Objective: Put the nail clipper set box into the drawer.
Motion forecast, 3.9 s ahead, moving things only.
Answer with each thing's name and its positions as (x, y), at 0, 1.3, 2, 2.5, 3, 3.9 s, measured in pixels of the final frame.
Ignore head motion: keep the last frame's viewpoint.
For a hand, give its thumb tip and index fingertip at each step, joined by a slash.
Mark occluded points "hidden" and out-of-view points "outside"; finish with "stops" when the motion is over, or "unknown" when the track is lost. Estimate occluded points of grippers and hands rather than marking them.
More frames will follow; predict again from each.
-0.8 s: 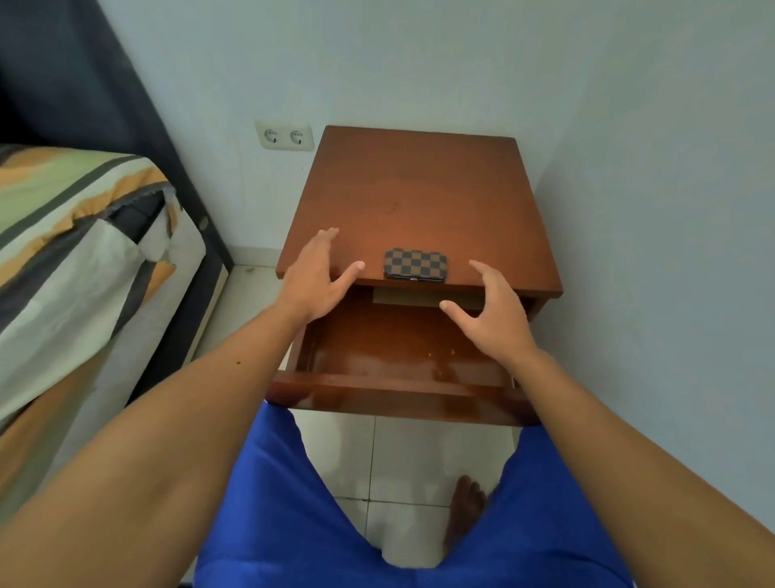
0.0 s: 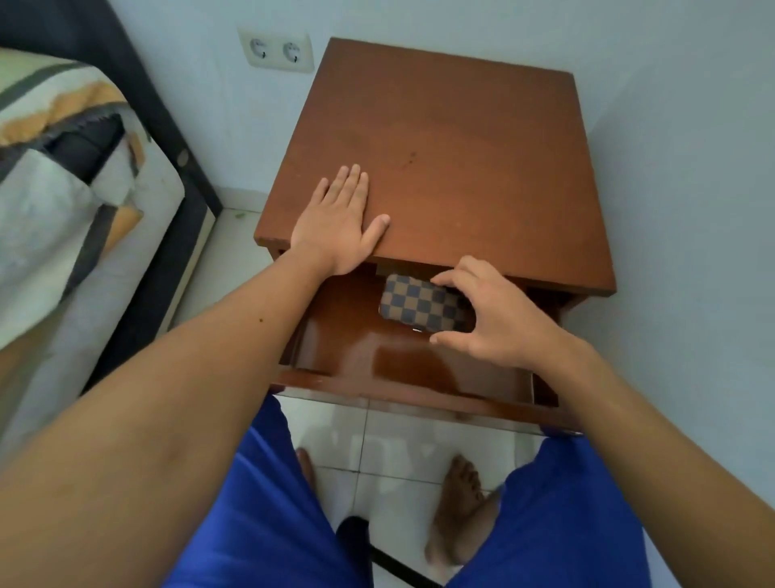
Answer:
brown checkered nail clipper case: (420, 304) (409, 347) hidden hidden hidden hidden
reddish-brown wooden drawer: (412, 366) (421, 375) (417, 319) (417, 292) stops
right hand: (430, 339)/(434, 279) (396, 401)/(447, 293) (406, 308)/(444, 232) (419, 275)/(448, 240) (445, 231)/(455, 221) (454, 205)/(485, 178)

